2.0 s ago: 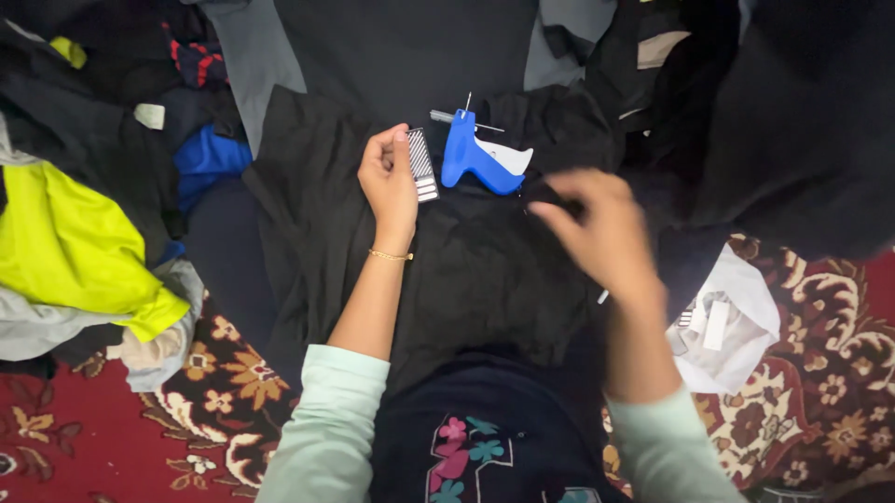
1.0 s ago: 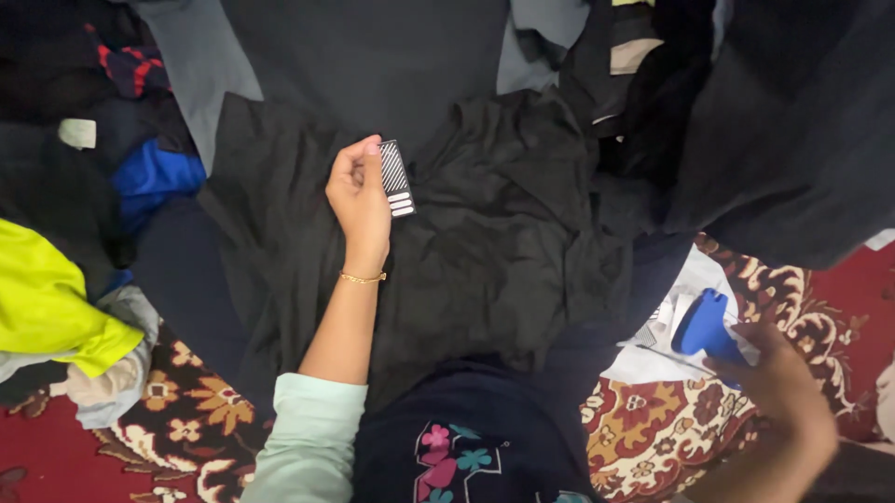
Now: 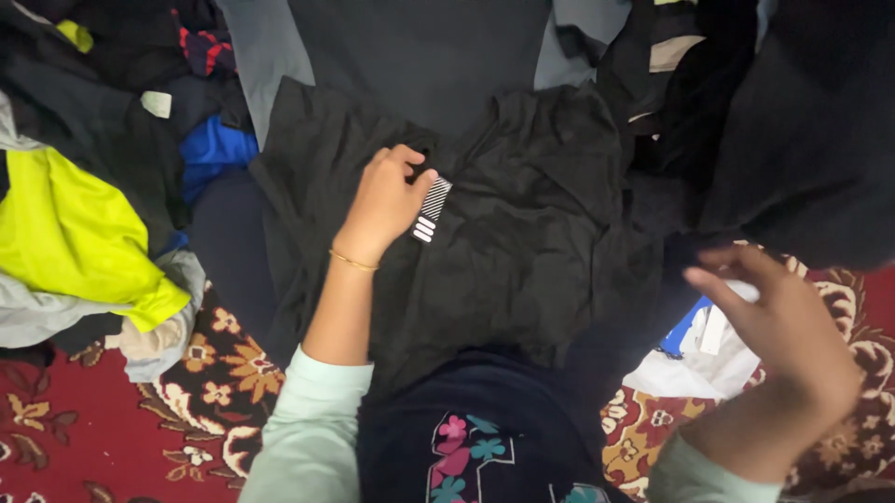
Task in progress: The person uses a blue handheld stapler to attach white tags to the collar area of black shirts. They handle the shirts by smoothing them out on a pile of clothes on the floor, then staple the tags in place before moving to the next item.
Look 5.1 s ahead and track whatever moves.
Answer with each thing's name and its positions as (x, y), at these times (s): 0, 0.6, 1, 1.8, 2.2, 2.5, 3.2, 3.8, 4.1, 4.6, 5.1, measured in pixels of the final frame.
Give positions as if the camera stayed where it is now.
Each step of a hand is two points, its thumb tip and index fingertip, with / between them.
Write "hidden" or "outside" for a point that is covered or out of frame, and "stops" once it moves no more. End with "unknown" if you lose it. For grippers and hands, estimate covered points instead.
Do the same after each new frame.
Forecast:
black T-shirt: (468, 251) (467, 244) (469, 237) (440, 201) (395, 33) (420, 68) (419, 56) (430, 91) (422, 97) (438, 122) (432, 118)
striped white tag: (432, 208) (441, 199) (438, 143) (420, 66) outside outside outside stops
left hand: (431, 176)/(424, 161) (390, 130)/(382, 122) (306, 56)/(306, 57) (212, 25)/outside outside outside (335, 237)/(313, 200) (315, 272)/(303, 270) (296, 270)/(296, 257) (287, 289)/(274, 270) (270, 210)/(234, 165)
right hand: (692, 278)/(698, 265) (552, 127)/(561, 97) (599, 82)/(616, 79) (633, 30)/(656, 27) outside outside (570, 221)/(584, 194) (601, 210)/(608, 217) (563, 257)/(577, 228) (659, 243)/(669, 231) (648, 195)/(652, 186)

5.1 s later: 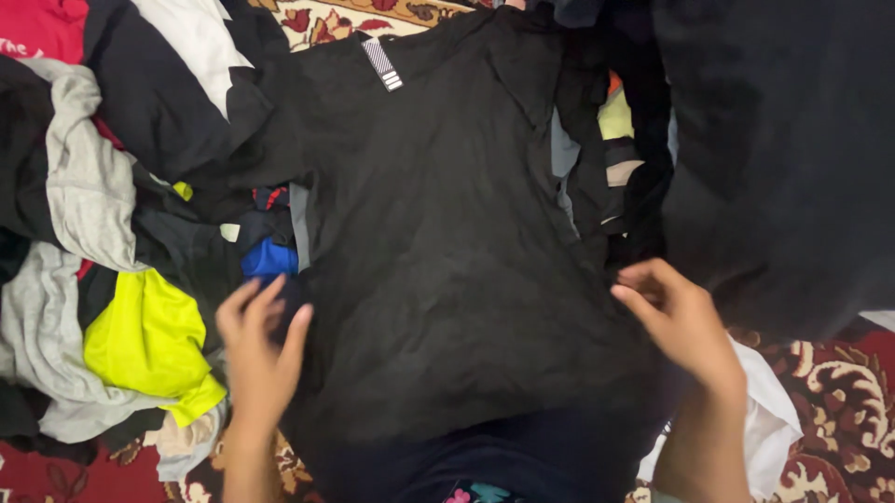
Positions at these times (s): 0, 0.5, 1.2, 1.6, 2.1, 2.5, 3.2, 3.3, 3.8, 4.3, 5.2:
black T-shirt: (434, 238) (426, 227) (431, 212) (416, 206) (424, 203) (415, 183) (399, 168) (400, 182) (391, 228) (292, 230) (292, 230)
left hand: (303, 315)/(279, 281) (316, 171)/(294, 143) (321, 163)/(298, 138) (320, 164)/(299, 138) (319, 160)/(298, 136) (319, 164)/(291, 130) (355, 123)/(320, 87) (356, 125)/(321, 90) (384, 195)/(363, 165) (306, 318)/(298, 296) (132, 363)/(130, 365)
right hand: (617, 290)/(621, 282) (557, 251)/(567, 215) (531, 82)/(542, 68) (483, 125)/(489, 118) (559, 104)/(570, 78) (512, 78)/(540, 39) (467, 97)/(484, 55) (467, 101)/(485, 61) (454, 177)/(471, 146) (446, 238)/(458, 212) (170, 141)/(128, 143)

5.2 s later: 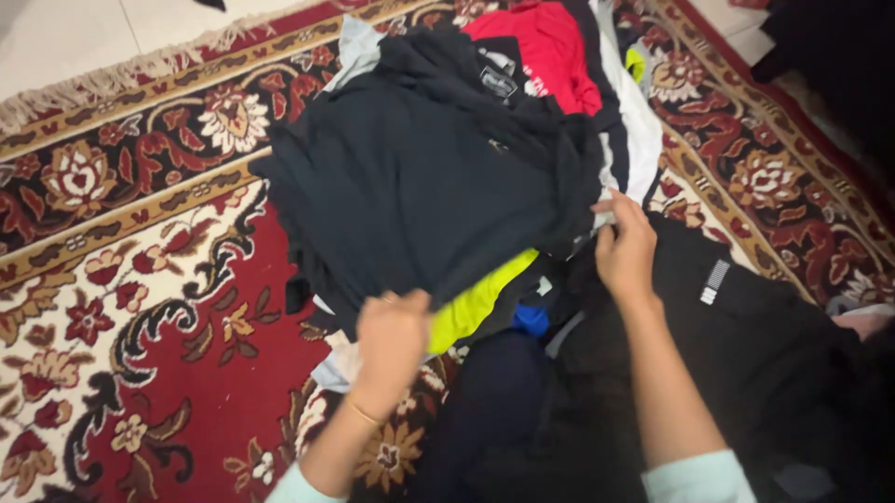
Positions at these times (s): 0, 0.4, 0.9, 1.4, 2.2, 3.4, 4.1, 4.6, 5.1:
plain blue-black shirt: hidden hidden hidden hidden (397, 324) outside (617, 499) (628, 490) (632, 490)
dark shirt with chest logo: (427, 175) (426, 207) (424, 190) (423, 180) (436, 207) stops
left hand: (428, 313)/(424, 312) (543, 385)/(512, 371) (375, 127)/(354, 125) (281, 227)/(263, 208) (337, 291)/(347, 253) (704, 371)/(700, 376) (639, 376)/(636, 374) (644, 369)/(637, 371) (636, 366)/(647, 364)
right hand: (606, 226)/(593, 211) (508, 239)/(507, 214) (506, 246)/(522, 221) (561, 283)/(566, 270) (472, 310)/(478, 297) outside (687, 431)/(704, 418) (725, 441)/(723, 449) (730, 442)/(728, 450)

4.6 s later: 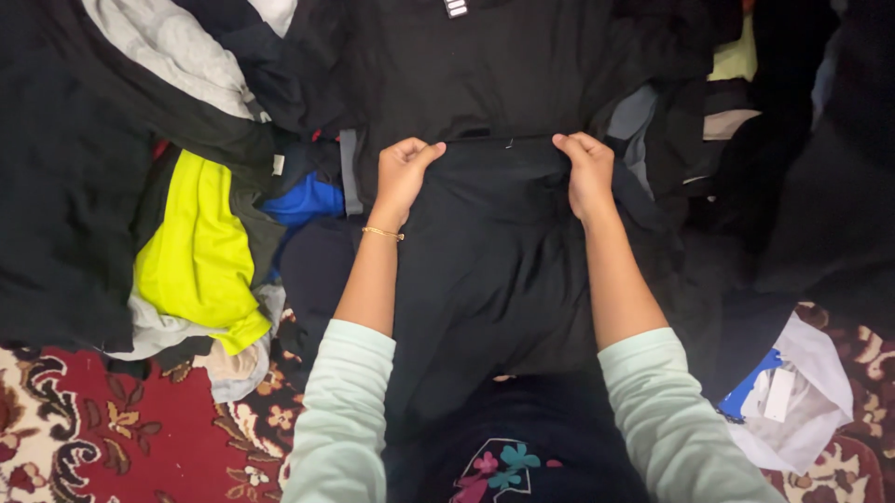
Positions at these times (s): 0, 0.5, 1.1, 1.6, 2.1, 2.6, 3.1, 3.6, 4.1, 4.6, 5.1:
plain blue-black shirt: (496, 258) (496, 258) (504, 259) (487, 259) (481, 261) (479, 264) (481, 263) (480, 264) (509, 254) stops
left hand: (438, 145)/(435, 153) (425, 152)/(432, 140) (497, 149)/(492, 139) (497, 140)/(496, 132) (497, 146)/(496, 136) (496, 148)/(495, 139) (489, 145)/(492, 133) (475, 142)/(487, 123) (546, 209)/(556, 203) (721, 456)/(712, 457) (675, 437)/(678, 429)
right hand: (558, 139)/(560, 148) (561, 137)/(563, 146) (528, 133)/(535, 128) (504, 141)/(504, 129) (499, 134)/(495, 129) (503, 135)/(501, 136) (531, 127)/(532, 127) (509, 145)/(510, 152) (642, 297)/(639, 292) (717, 400)/(714, 392) (694, 403)/(690, 395)

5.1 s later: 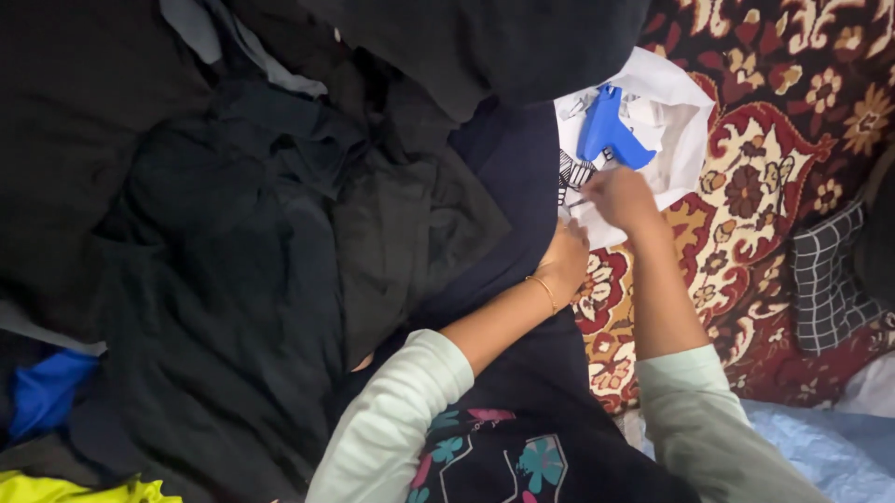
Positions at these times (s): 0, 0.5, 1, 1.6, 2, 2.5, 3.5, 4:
blue tagging gun: (610, 130) (610, 130) (610, 130) (610, 130) (610, 130) (610, 130) (610, 130) (599, 104)
left hand: (583, 246)/(585, 233) (590, 253)/(586, 236) (588, 244)/(585, 237) (593, 247)/(586, 234) (590, 242)/(585, 241) (593, 245)/(586, 240) (635, 178)/(592, 157) (613, 179)/(617, 169)
right hand: (588, 194)/(581, 189) (581, 175)/(611, 124) (572, 183)/(600, 162) (588, 229)/(579, 188) (624, 151)/(604, 138) (578, 156)/(625, 114) (630, 181)/(638, 176) (627, 117)/(625, 72)

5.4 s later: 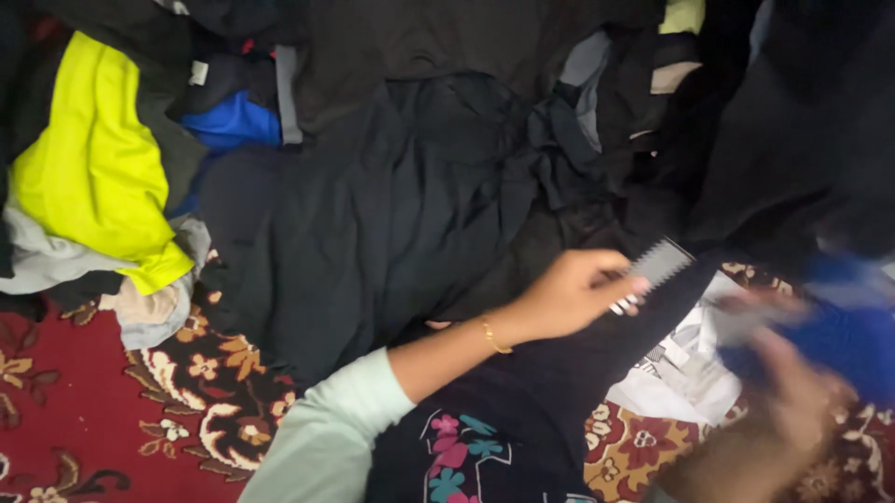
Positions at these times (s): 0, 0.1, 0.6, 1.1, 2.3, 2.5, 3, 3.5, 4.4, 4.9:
blue tagging gun: (832, 328) (698, 255) (541, 107) (523, 80) (519, 81) (519, 81) (516, 84) (496, 77) (500, 79) (504, 76)
plain blue-black shirt: (385, 217) (385, 217) (385, 217) (446, 202) (436, 210) (437, 210) (444, 217) (443, 216) (457, 216) (458, 212)
striped white tag: (653, 271) (611, 239) (497, 144) (489, 110) (485, 109) (486, 110) (483, 115) (466, 110) (472, 111) (478, 110)
left hand: (642, 286)/(643, 285) (603, 252)/(603, 251) (449, 151)/(434, 164) (448, 73)/(445, 66) (454, 78)/(453, 90) (451, 65)/(449, 80) (456, 62)/(450, 80) (452, 78)/(452, 80) (454, 91)/(455, 90) (455, 79)/(458, 67)
right hand: (716, 303)/(726, 272) (630, 255)/(644, 230) (489, 129)/(504, 109) (493, 97)/(503, 83) (488, 99)/(497, 85) (487, 99)/(495, 87) (486, 102)/(493, 90) (465, 98)/(476, 90) (469, 97)/(484, 87) (469, 95)/(482, 81)

